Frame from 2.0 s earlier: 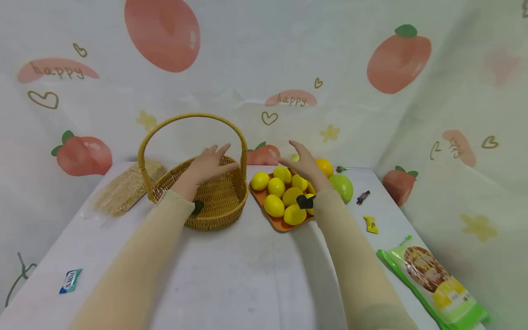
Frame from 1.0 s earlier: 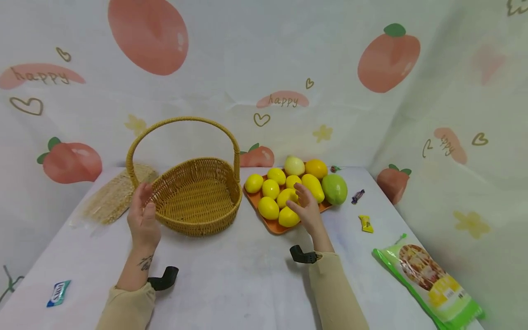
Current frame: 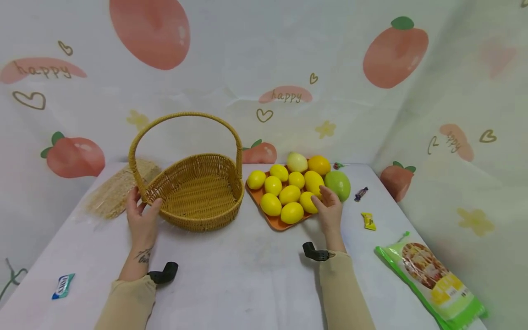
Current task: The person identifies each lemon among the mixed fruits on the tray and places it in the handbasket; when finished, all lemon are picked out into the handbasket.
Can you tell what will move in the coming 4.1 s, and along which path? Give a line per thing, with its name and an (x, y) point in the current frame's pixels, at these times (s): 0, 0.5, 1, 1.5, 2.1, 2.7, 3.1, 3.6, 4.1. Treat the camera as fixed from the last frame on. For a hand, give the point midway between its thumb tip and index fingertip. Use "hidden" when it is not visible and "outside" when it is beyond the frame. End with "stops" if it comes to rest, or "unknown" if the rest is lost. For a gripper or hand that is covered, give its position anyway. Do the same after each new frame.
yellow lemon: (309, 202) (309, 202) (308, 201) (310, 198) (251, 191) (196, 178) (189, 193) stops
right hand: (315, 191) (311, 195) (306, 199) (308, 194) (249, 186) (192, 173) (200, 172) (260, 178) (291, 201)

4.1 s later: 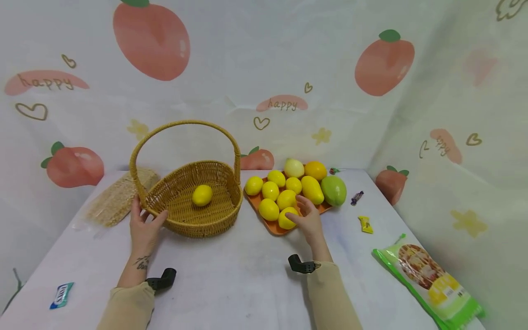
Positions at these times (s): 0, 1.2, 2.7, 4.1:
yellow lemon: (288, 218) (271, 206) (191, 182) (191, 182)
right hand: (288, 205) (263, 203) (243, 182) (263, 206)

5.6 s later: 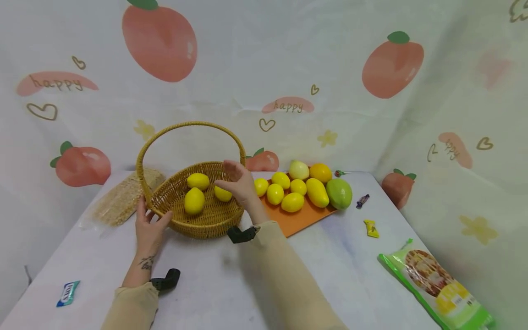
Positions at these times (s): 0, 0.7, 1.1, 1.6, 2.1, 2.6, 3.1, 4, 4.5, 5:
yellow lemon: (292, 203) (292, 203) (292, 205) (292, 206) (268, 198) (217, 191) (204, 210) stops
right hand: (217, 172) (285, 189) (287, 200) (286, 205) (261, 196) (209, 187) (201, 187) (276, 182) (269, 187) (272, 190)

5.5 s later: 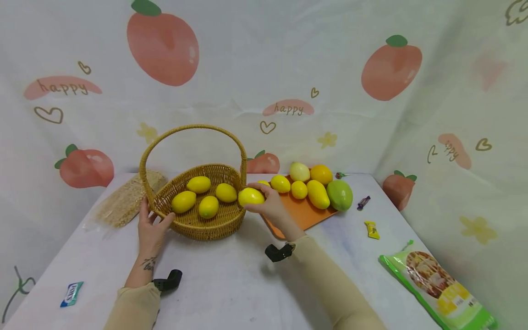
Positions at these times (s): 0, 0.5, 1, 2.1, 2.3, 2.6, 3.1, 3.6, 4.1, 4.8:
yellow lemon: (251, 197) (211, 176) (209, 191) stops
yellow lemon: (299, 190) (299, 190) (299, 190) (299, 190) (299, 190) (299, 190) (295, 189) (293, 170) (260, 179) (220, 218)
right hand: (243, 195) (202, 173) (200, 172) (289, 165) (296, 169) (295, 179) (292, 185) (290, 166) (255, 177) (231, 188)

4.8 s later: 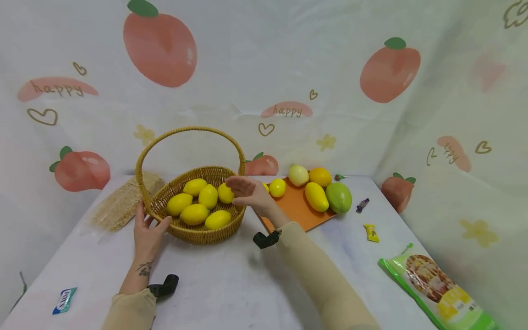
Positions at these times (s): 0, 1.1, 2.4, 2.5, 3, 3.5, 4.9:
yellow lemon: (277, 188) (277, 189) (284, 172) (283, 171) (248, 190) (228, 207) (228, 207)
right hand: (228, 191) (279, 178) (280, 167) (279, 167) (242, 186) (228, 187) (253, 189)

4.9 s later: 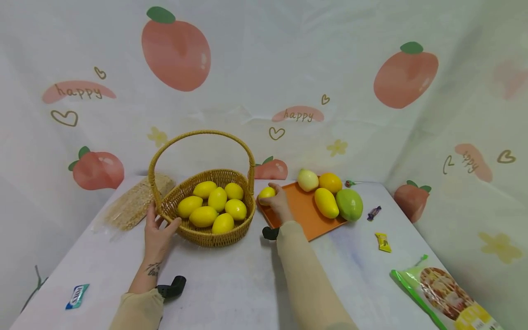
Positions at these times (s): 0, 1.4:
yellow lemon: (266, 194) (215, 200)
right hand: (262, 192) (207, 200)

